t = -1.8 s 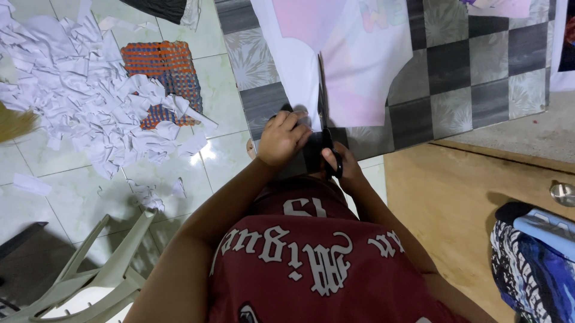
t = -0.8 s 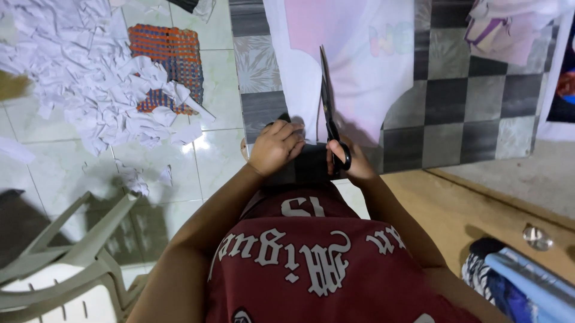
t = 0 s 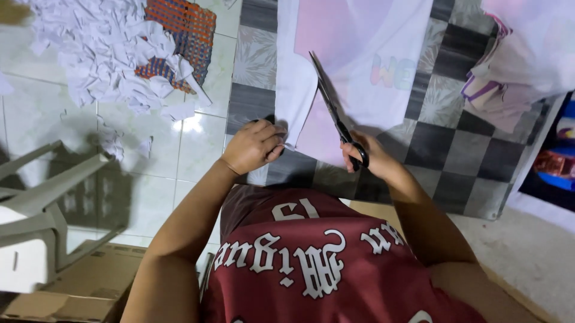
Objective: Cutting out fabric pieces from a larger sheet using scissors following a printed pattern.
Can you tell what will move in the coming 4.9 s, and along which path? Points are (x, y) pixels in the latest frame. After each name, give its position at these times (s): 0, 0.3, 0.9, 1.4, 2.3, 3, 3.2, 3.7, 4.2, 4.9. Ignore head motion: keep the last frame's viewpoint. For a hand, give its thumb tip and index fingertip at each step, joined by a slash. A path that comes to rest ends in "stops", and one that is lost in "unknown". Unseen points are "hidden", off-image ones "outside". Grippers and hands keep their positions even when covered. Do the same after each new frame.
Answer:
black-handled scissors: (339, 121) (337, 118) (340, 114) (349, 109) (350, 87) (343, 73) (344, 71) (344, 70) (352, 108) (288, 113)
pink and white printed fabric panel: (355, 54) (356, 49) (357, 44) (358, 42) (358, 33) (356, 28) (355, 28) (362, 28) (362, 28) (349, 43)
curved white fabric scrap: (295, 96) (294, 97) (296, 95) (294, 95) (289, 89) (286, 85) (286, 84) (276, 93) (32, 57) hidden
left hand: (284, 144)/(277, 142) (285, 145)/(277, 143) (285, 144)/(278, 143) (283, 144)/(275, 144) (281, 142)/(274, 142) (280, 141)/(273, 141) (279, 140)/(272, 141) (233, 116)/(231, 113) (238, 59)/(232, 30) (273, 51)/(274, 40)
right hand: (340, 143)/(344, 156) (342, 139)/(344, 153) (344, 137)/(348, 149) (356, 134)/(363, 136) (363, 112)/(372, 111) (358, 97)/(362, 93) (362, 94)/(365, 89) (367, 98)/(365, 85) (351, 154)/(361, 136) (283, 137)/(279, 145)

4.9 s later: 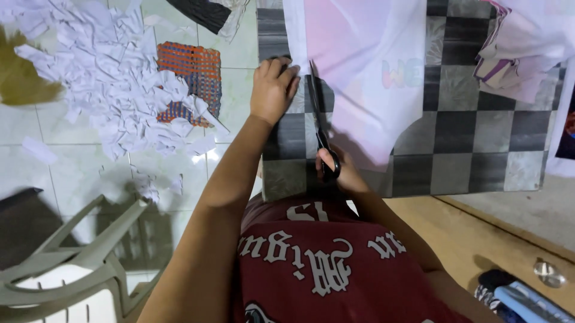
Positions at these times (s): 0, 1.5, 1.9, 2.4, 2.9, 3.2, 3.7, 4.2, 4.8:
black-handled scissors: (320, 128) (312, 109) (312, 96) (312, 76) (313, 72) (312, 55) (309, 50) (311, 28) (309, 12)
pink and white printed fabric panel: (364, 54) (361, 45) (361, 39) (362, 32) (363, 24) (363, 21) (366, 17) (367, 16) (368, 10)
long white fabric strip: (296, 27) (291, 9) (290, 1) outside outside outside outside outside outside
right hand: (320, 151)/(317, 158) (305, 130)/(304, 141) (308, 117)/(306, 134) (312, 96)/(308, 112) (311, 92)/(312, 109) (312, 73)/(309, 91) (307, 69)/(306, 88) (311, 43)/(307, 65) (310, 25)/(308, 48)

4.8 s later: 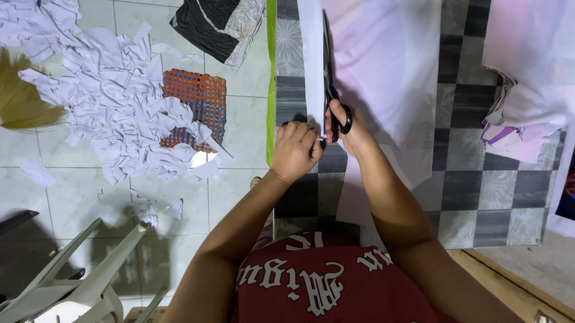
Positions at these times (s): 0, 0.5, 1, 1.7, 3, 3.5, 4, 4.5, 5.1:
black-handled scissors: (330, 85) (329, 75) (330, 51) (328, 28) (394, 96) (362, 153) (357, 184) (331, 101) (308, 97)
pink and white printed fabric panel: (384, 79) (383, 74) (386, 70) (387, 65) (381, 82) (381, 82) (381, 82) (381, 82) (384, 62)
long white fabric strip: (313, 54) (312, 49) (313, 46) (312, 41) (307, 27) (309, 38) (309, 38) (309, 38) (303, 32)
left hand: (318, 140)/(315, 136) (318, 140)/(315, 136) (316, 142)/(315, 137) (314, 142)/(313, 136) (322, 134)/(318, 129) (320, 146)/(315, 140) (211, 161)/(215, 149) (242, 29)/(245, 15) outside
right hand: (331, 100)/(326, 115) (329, 89)/(328, 105) (330, 66)/(328, 85) (329, 38)/(329, 60) (380, 135)/(401, 127) (360, 190)/(374, 174) (342, 223)/(356, 208) (315, 151)/(331, 142) (302, 140)/(315, 124)

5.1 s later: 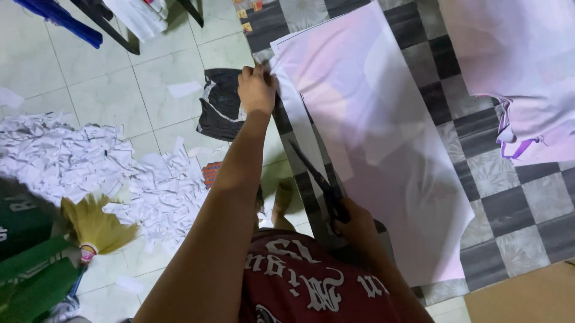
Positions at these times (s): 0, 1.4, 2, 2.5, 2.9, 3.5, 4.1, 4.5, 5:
black-handled scissors: (324, 185) (310, 129) (310, 125) (310, 125) (302, 113) (298, 108) (293, 97) (318, 86) (341, 123)
long white fabric strip: (302, 130) (298, 137) (299, 137) (297, 137) (297, 137) (296, 137) (296, 137) (257, 141) hidden
left hand: (272, 78)/(262, 70) (278, 81)/(275, 63) (276, 84)/(272, 65) (275, 84)/(267, 60) (274, 83)/(265, 59) (273, 85)/(263, 59) (273, 86)/(265, 61) (223, 125)/(225, 101) (264, 67)/(265, 62)
right hand: (332, 224)/(339, 205) (310, 142)/(316, 156) (311, 135)/(317, 148) (312, 137)/(317, 148) (302, 124)/(309, 138) (302, 119)/(308, 135) (297, 110)/(303, 126) (311, 115)/(321, 115) (335, 158)/(350, 146)

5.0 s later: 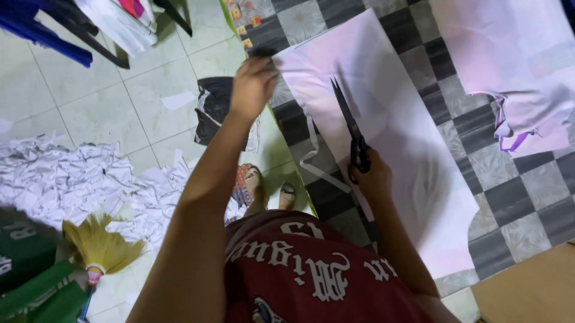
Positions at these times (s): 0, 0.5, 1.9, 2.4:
black-handled scissors: (354, 130) (369, 132) (372, 129) (373, 129)
left hand: (274, 80)/(275, 75) (287, 58)/(283, 56) (330, 98)/(319, 85) (318, 100)/(314, 99)
right hand: (351, 164)/(364, 151) (367, 165)/(379, 156) stops

